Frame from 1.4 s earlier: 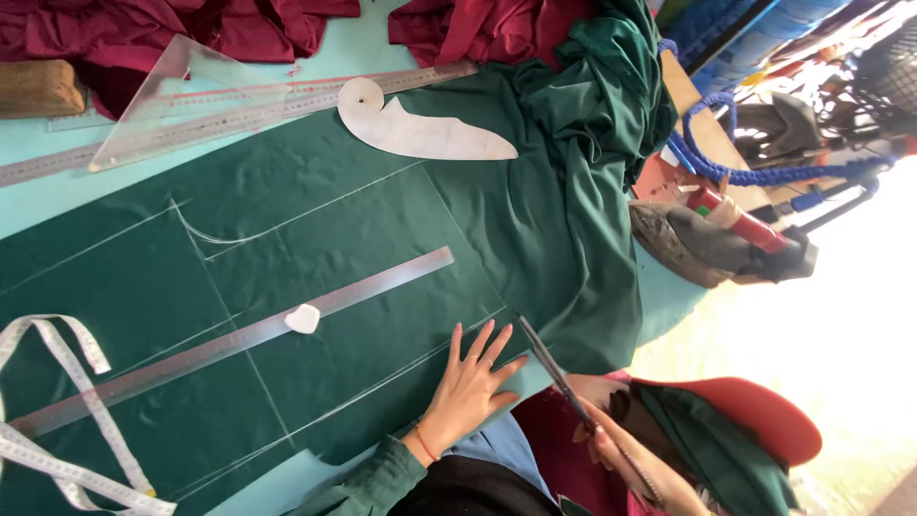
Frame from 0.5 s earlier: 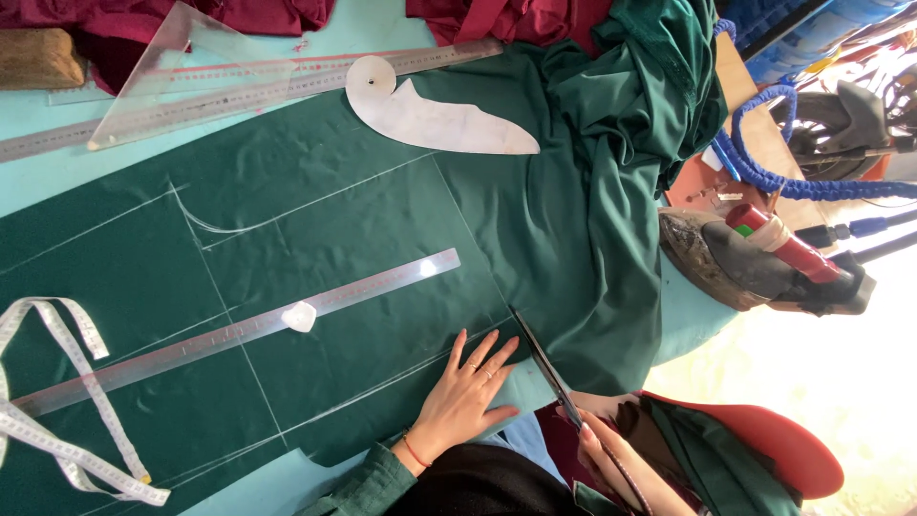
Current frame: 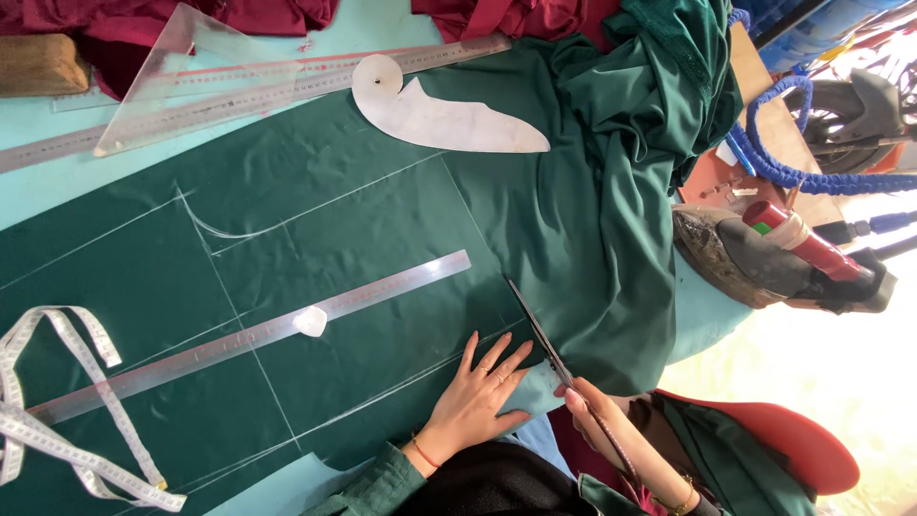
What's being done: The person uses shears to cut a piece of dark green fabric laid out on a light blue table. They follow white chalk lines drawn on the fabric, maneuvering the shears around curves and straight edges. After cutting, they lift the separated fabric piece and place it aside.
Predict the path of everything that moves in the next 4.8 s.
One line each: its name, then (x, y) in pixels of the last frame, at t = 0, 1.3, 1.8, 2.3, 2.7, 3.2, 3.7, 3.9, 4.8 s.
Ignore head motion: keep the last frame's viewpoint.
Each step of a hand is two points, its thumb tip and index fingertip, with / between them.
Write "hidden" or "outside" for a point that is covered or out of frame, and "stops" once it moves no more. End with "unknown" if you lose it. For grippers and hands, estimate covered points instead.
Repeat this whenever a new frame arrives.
tailor's shears with dark red handles: (563, 374) (561, 373) (557, 357) (544, 340) (527, 314) (516, 291) (497, 256) (492, 246) (475, 224)
white French curve ruler: (438, 122) (430, 79) (429, 86) stops
left hand: (535, 415)/(529, 368) (406, 93)/(419, 75) (517, 357)/(495, 330) (517, 377)/(492, 335) (514, 378)/(493, 336) (513, 370)/(493, 333) stops
right hand: (567, 391)/(553, 407) (575, 403)/(566, 392) (568, 376)/(541, 380) (548, 351)/(531, 367) (535, 329)/(519, 344) (522, 300)/(515, 329) (499, 264)/(503, 298) (496, 255)/(491, 285) (477, 227)/(488, 262)

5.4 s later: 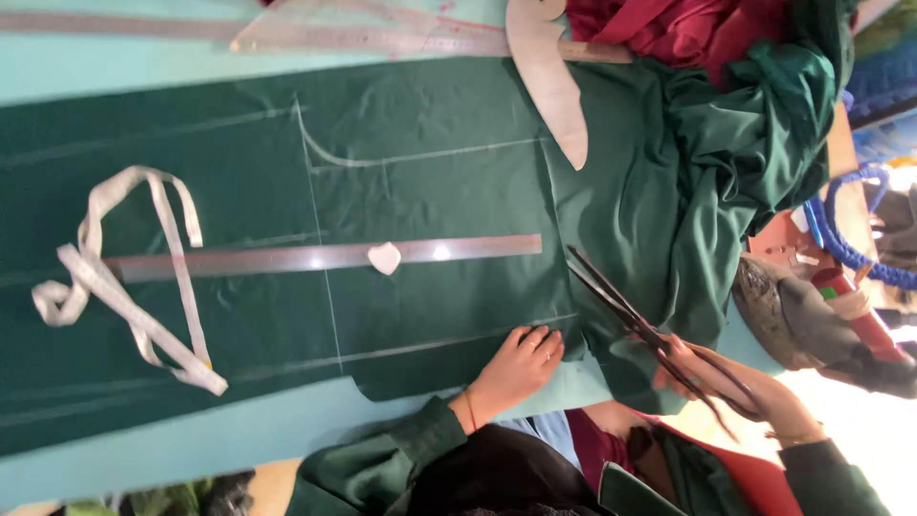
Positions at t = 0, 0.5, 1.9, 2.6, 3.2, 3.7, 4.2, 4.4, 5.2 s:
tailor's shears with dark red handles: (648, 334) (691, 314) (652, 313) (615, 322) (576, 340) (539, 342) stops
dark green fabric offcut strip: (451, 371) (464, 363) (469, 365) (457, 364) (458, 356) stops
left hand: (549, 356)/(560, 343) (575, 354)/(574, 351) (568, 355)/(575, 359) (569, 355)/(573, 369) stops
right hand: (673, 339)/(643, 376) (731, 331)/(682, 319) (676, 324)/(645, 324) (642, 322)/(628, 340) (595, 347)/(609, 352) (554, 349)/(562, 357) (551, 340)/(554, 360) (557, 350)/(555, 360) (559, 345)/(572, 355)

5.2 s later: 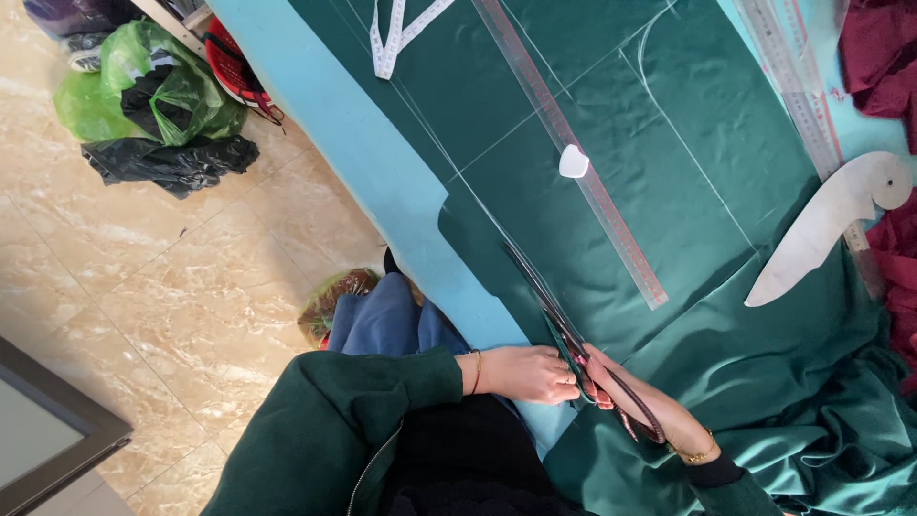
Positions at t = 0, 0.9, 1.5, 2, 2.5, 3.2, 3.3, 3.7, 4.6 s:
tailor's shears with dark red handles: (573, 341) (551, 310) (530, 282) (529, 277) (531, 281) (519, 271) (521, 267) (525, 269) (510, 253)
white measuring tape: (397, 29) (397, 29) (397, 29) (397, 29) outside outside stops
dark green fabric offcut strip: (491, 272) (496, 272) (497, 269) (496, 268) (484, 258) (484, 258) (484, 258) (479, 247) (476, 248)
left hand: (570, 383)/(554, 390) (567, 385)/(552, 391) (569, 387)/(550, 391) (547, 388)/(553, 381) (423, 42)/outside (446, 168)/(439, 150) (433, 205)/(426, 184) (452, 192)/(433, 184) (456, 194)/(432, 190)
right hand: (585, 360)/(577, 378) (554, 328)/(570, 349) (534, 296)/(528, 319) (536, 289)/(532, 311) (531, 294)/(527, 311) (532, 294)/(504, 283) (535, 291)/(508, 281) (542, 284)/(512, 287) (522, 274)/(509, 286)

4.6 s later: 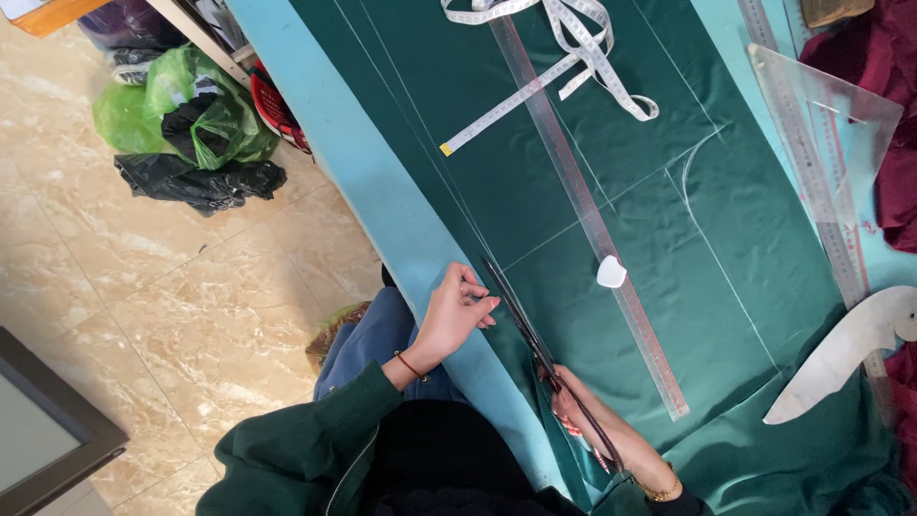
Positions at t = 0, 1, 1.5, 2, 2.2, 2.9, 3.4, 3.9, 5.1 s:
tailor's shears with dark red handles: (546, 364) (526, 329) (510, 301) (494, 266) (490, 263) (468, 224) (455, 203) (454, 185) (414, 120)
dark green fabric offcut strip: (507, 341) (507, 344) (507, 343) (512, 340) (512, 339) (504, 314) stops
left hand: (497, 296)/(474, 289) (496, 300)/(472, 292) (496, 303)/(474, 293) (490, 308)/(477, 294) (492, 307)/(471, 295) (480, 294)/(464, 279) (413, 152)/(391, 139) (397, 128)/(375, 103) (398, 122)/(362, 102)
right hand: (557, 391)/(541, 395) (532, 345)/(520, 359) (517, 311)/(507, 334) (499, 272)/(497, 296) (496, 271)/(493, 299) (472, 232)/(467, 262) (460, 210)/(451, 239) (454, 194)/(450, 226) (408, 117)/(415, 156)

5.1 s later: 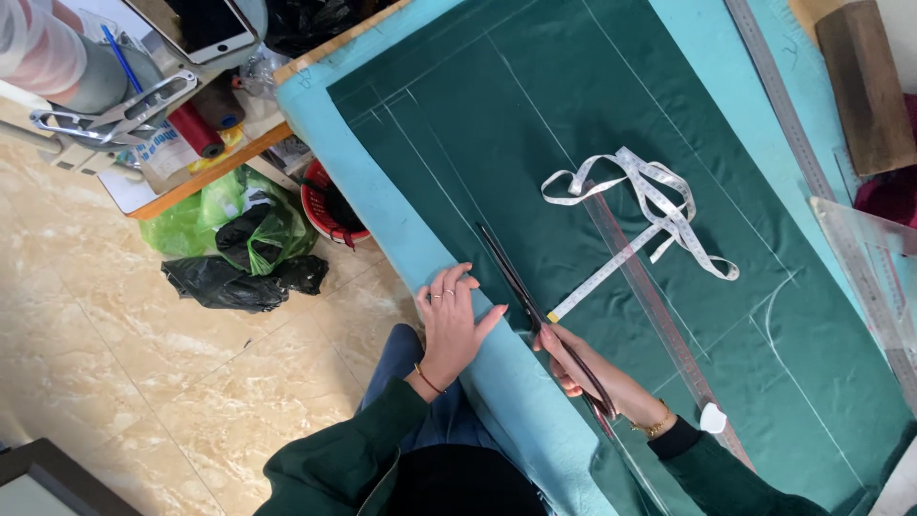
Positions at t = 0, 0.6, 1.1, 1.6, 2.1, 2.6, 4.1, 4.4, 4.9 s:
tailor's shears with dark red handles: (536, 318) (517, 280) (503, 253) (471, 218) (459, 186) (447, 167) (425, 124) (488, 211) (644, 436)
dark green fabric offcut strip: (609, 466) (609, 466) (609, 466) (609, 466) (609, 466) (609, 466) (609, 466) (609, 466) (574, 416)
left hand: (509, 307)/(475, 291) (509, 306)/(477, 290) (508, 307)/(477, 290) (490, 304)/(466, 290) (406, 154)/(372, 121) (402, 150)/(364, 118) (404, 154)/(370, 120) (420, 187)/(412, 195) (536, 418)/(532, 406)
right hand: (537, 324)/(533, 345) (511, 282)/(518, 308) (500, 258)/(503, 284) (475, 215)/(473, 252) (456, 190)/(452, 225) (444, 170)/(446, 207) (420, 125)/(436, 156) (490, 233)/(472, 244) (631, 461)/(603, 437)

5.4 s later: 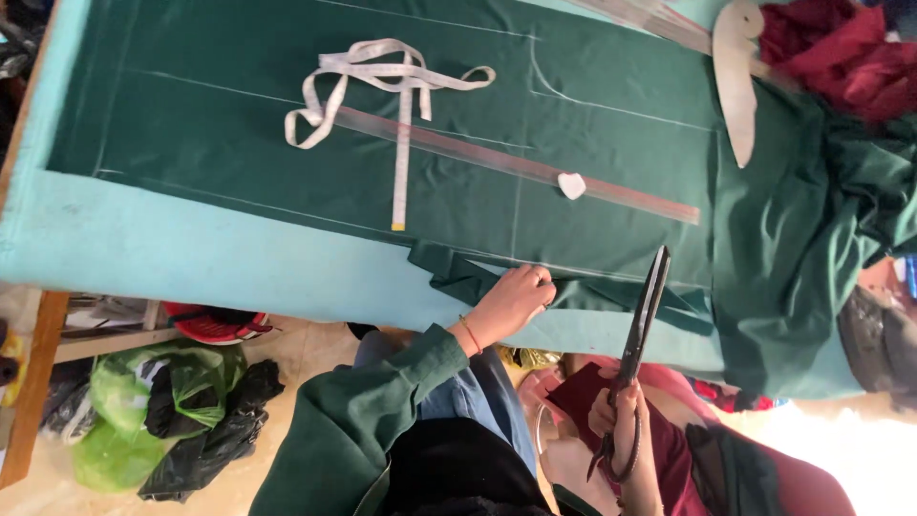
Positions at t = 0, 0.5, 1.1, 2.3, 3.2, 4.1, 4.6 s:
tailor's shears with dark red handles: (632, 355) (611, 357) (469, 325) (130, 240) (5, 256) (17, 231) (5, 229)
dark green fabric offcut strip: (537, 291) (448, 369) (175, 330) hidden hidden hidden hidden
left hand: (536, 303)/(536, 302) (405, 390)/(416, 374) (137, 321)/(127, 323) (73, 172)/(50, 152) (114, 157)/(70, 163) (141, 162)/(142, 168) (143, 167)/(144, 172)
right hand: (632, 380)/(599, 379) (614, 379)/(604, 403) (473, 353)/(457, 345) (150, 246)/(129, 263) outside/(19, 262) outside/(4, 264) outside

